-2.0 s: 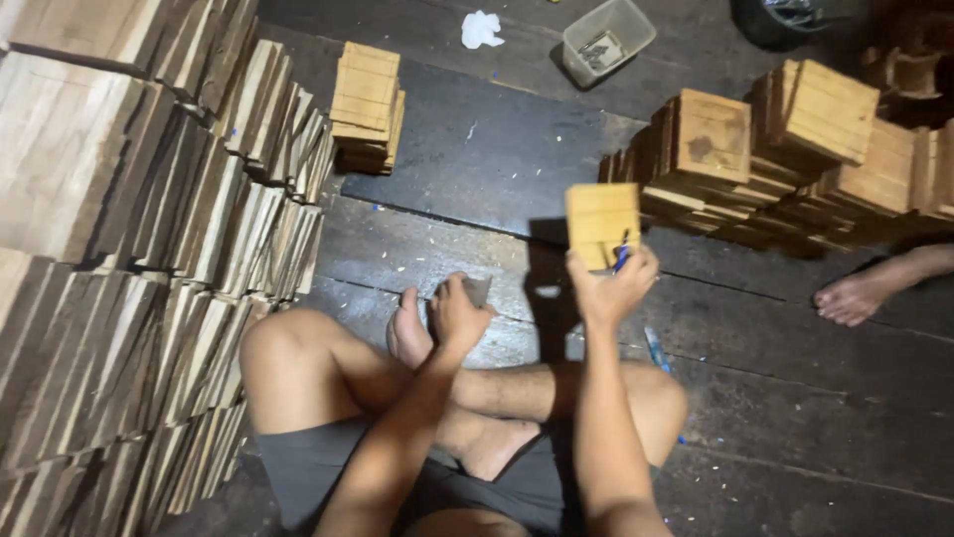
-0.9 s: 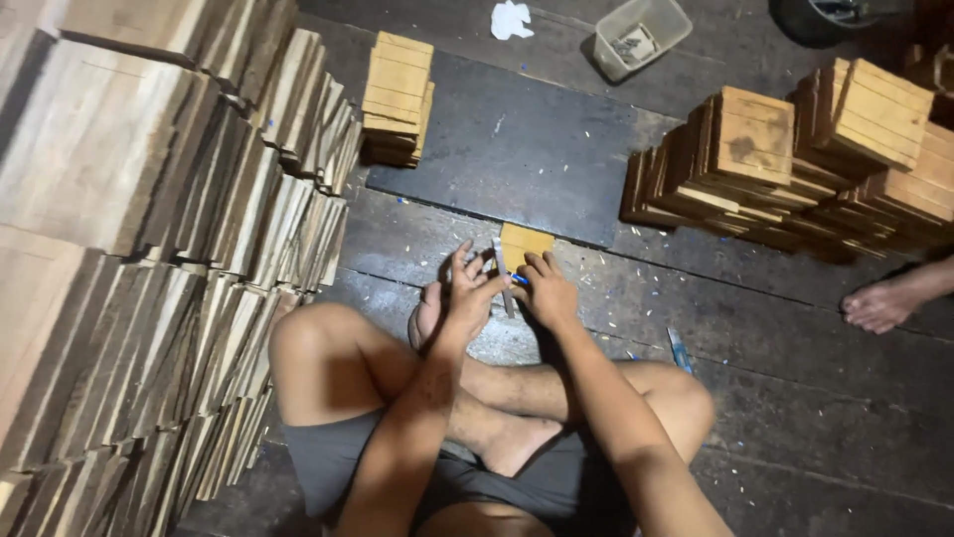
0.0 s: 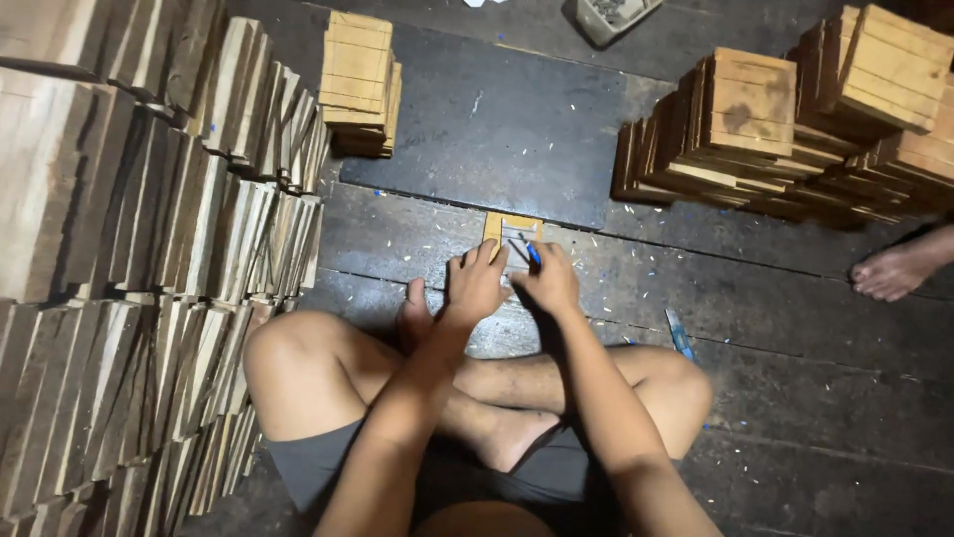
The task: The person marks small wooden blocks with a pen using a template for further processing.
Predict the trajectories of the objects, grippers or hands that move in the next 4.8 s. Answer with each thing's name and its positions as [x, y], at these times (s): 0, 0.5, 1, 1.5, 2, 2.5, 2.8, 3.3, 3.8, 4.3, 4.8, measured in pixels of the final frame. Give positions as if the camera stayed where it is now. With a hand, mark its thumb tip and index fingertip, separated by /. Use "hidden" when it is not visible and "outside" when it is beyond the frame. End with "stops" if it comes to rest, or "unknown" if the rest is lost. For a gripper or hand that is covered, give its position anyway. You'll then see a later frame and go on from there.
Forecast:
blue pen: [531, 251] [517, 264] [512, 264] [515, 264] [589, 254] [547, 250] [545, 297] [555, 249] [547, 306] [528, 306] [535, 316]
left hand: [511, 291]/[507, 253] [495, 287]/[505, 244] [495, 289]/[503, 245] [505, 287]/[507, 257] [514, 275]/[513, 246] [514, 277]/[513, 245] [513, 275]/[513, 249] [513, 274]/[515, 250] [513, 273]/[515, 250] stops
right hand: [515, 273]/[531, 246] [509, 286]/[524, 251] [506, 281]/[521, 251] [505, 281]/[519, 251] [571, 240]/[565, 244] [537, 241]/[547, 249] [533, 290]/[545, 295] [546, 242]/[557, 251] [535, 300]/[550, 304] [516, 298]/[531, 306] [516, 299]/[532, 309]

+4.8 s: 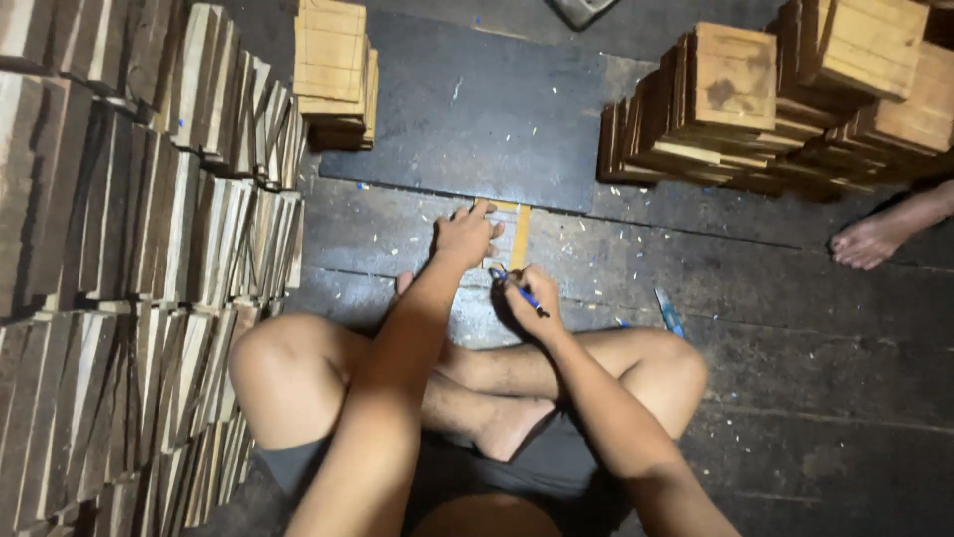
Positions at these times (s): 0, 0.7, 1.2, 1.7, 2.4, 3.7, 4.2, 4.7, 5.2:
gray template: [502, 237] [502, 234] [505, 232] [499, 220] [500, 222] [499, 217] [500, 220] hidden hidden
blue pen: [525, 294] [512, 286] [557, 262] [532, 189] [535, 178] [529, 179] [536, 168] [493, 211] [478, 213]
left hand: [493, 250]/[495, 236] [494, 248]/[498, 233] [507, 233]/[504, 233] [516, 244]/[505, 228] [516, 242]/[509, 230] [519, 242]/[510, 231] [516, 242]/[508, 231] [530, 249]/[522, 250] [532, 253]/[524, 253]
right hand: [505, 278]/[521, 288] [501, 277]/[513, 286] [544, 249]/[555, 253] [512, 190]/[519, 190] [517, 187]/[525, 184] [507, 186]/[517, 187] [520, 186]/[527, 180] [484, 220]/[488, 212] [472, 230]/[475, 222]

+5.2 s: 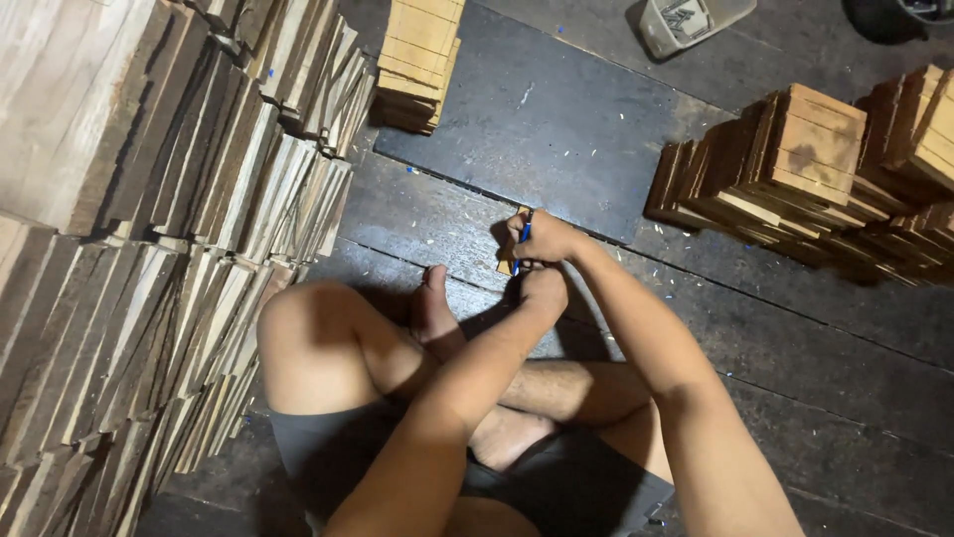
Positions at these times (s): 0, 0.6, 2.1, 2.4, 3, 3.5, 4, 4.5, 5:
yellow wooden block: [522, 251] [530, 243] [541, 253] [540, 252] [543, 253] [545, 248] [551, 253] [471, 220] [430, 201]
gray template: hidden [535, 238] [543, 258] [542, 257] [551, 250] [593, 329] stops
blue pen: [523, 236] [542, 166] [560, 309] [552, 305] [590, 312] [675, 318] [664, 316] [654, 315] [649, 313]
left hand: [560, 282]/[551, 280] [561, 275]/[543, 246] [531, 264]/[539, 248] [531, 265]/[538, 248] [553, 280]/[553, 249] [559, 286]/[546, 244] [545, 256]/[535, 238] [448, 197]/[451, 177] [414, 172]/[406, 165]
right hand: [514, 252]/[518, 244] [526, 195]/[530, 190] [546, 298]/[557, 305] [537, 293]/[549, 303] [574, 294]/[580, 305] [678, 295]/[681, 304] [667, 290]/[674, 288] [643, 283]/[647, 277] [637, 281]/[638, 275]

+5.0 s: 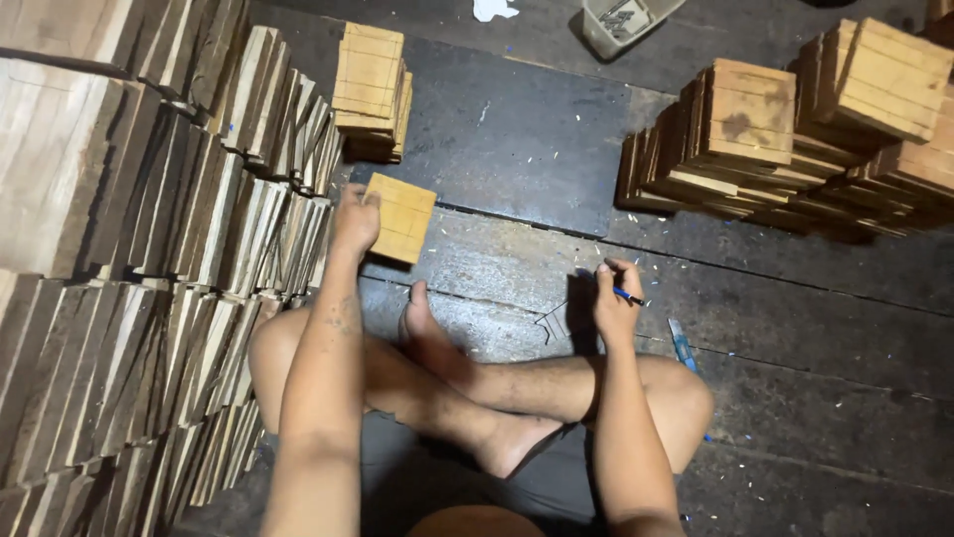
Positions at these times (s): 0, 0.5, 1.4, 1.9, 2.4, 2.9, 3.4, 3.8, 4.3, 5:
yellow wooden block: [396, 218] [455, 142] [437, 128] stops
dark-stained wooden block: [751, 112] [751, 112] [753, 113] [517, 244] [516, 260] stops
gray template: [562, 318] [562, 318] [562, 318] [563, 318] [564, 317] [524, 275] [518, 258] [521, 254] stops
blue pen: [623, 294] [605, 290] [768, 144] [564, 274] [628, 347] [528, 270] [520, 260] [522, 268] [538, 275] [582, 267]
left hand: [381, 194]/[375, 190] [450, 151]/[440, 126] [506, 220]/[489, 182] [519, 247]/[491, 212] [515, 292]/[507, 243] [509, 287]/[500, 250] [502, 294]/[505, 247] [504, 286]/[511, 251] [511, 285]/[512, 251] [523, 274]/[525, 246]
right hand: [606, 265]/[607, 259] [592, 262]/[595, 255] [703, 155]/[780, 129] [529, 313]/[569, 263] [549, 343]/[574, 291] [525, 319]/[541, 255] [516, 290]/[524, 252] [514, 284]/[530, 272] [534, 295]/[544, 274] [595, 250]/[581, 257]

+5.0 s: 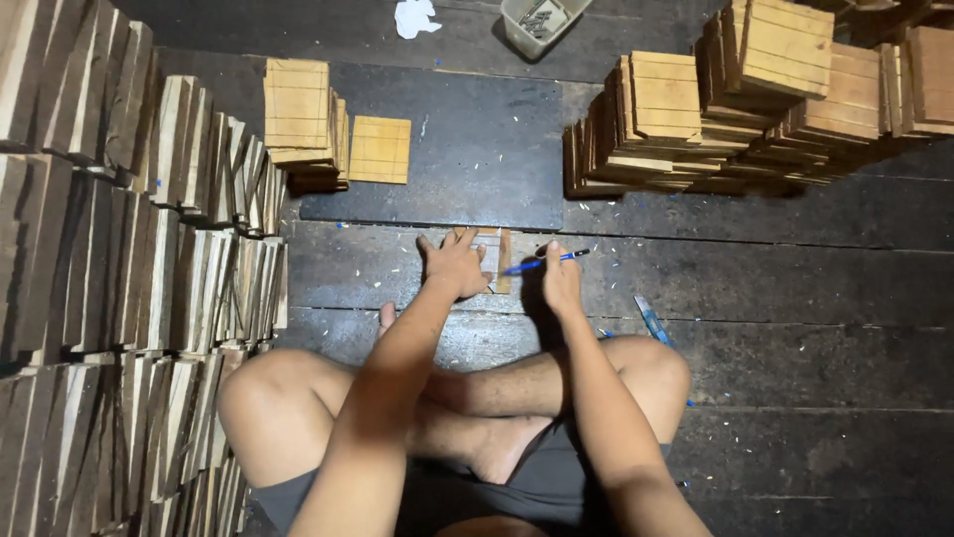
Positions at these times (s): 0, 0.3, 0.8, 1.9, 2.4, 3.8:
blue pen: [543, 261] [533, 249] [522, 278] [543, 280] [467, 251] [455, 196]
left hand: [487, 277]/[484, 250] [483, 272]/[483, 252] [486, 267]/[482, 257] [496, 255]/[483, 245] [521, 259]/[498, 249] [505, 280]/[492, 256]
right hand: [551, 242]/[540, 252] [523, 244]/[523, 242] [512, 273]/[518, 278] [530, 278]/[537, 279] [457, 257]/[466, 243] [445, 215]/[451, 209]

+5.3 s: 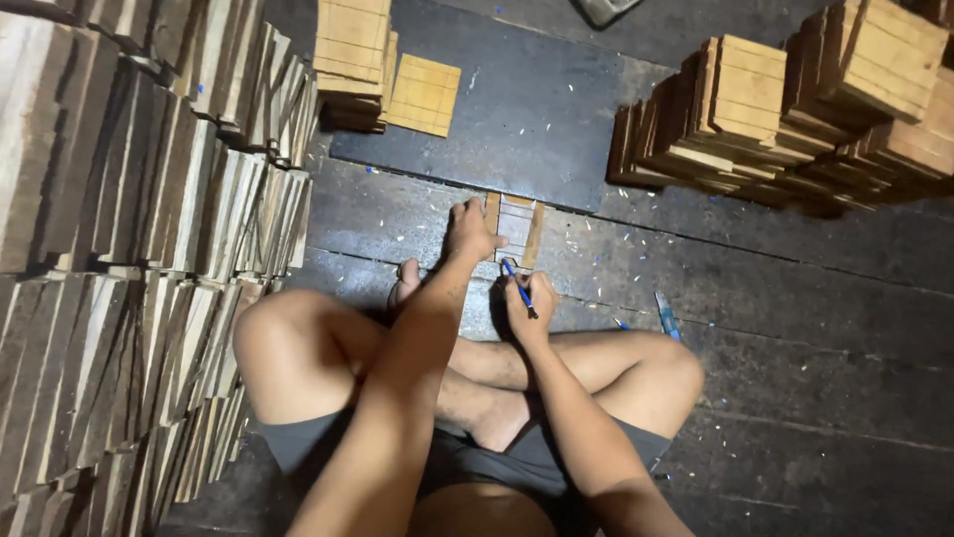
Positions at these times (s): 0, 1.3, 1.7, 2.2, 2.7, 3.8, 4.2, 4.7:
blue pen: [520, 289] [521, 286] [554, 253] [548, 203] [541, 200] [548, 174] [546, 183] [539, 188]
right hand: [513, 281]/[522, 294] [517, 279]/[523, 293] [543, 245]/[552, 249] [534, 200]/[539, 199] [530, 197]/[536, 198] [538, 196]/[541, 191] [536, 197]/[541, 192] [526, 192]/[531, 192]

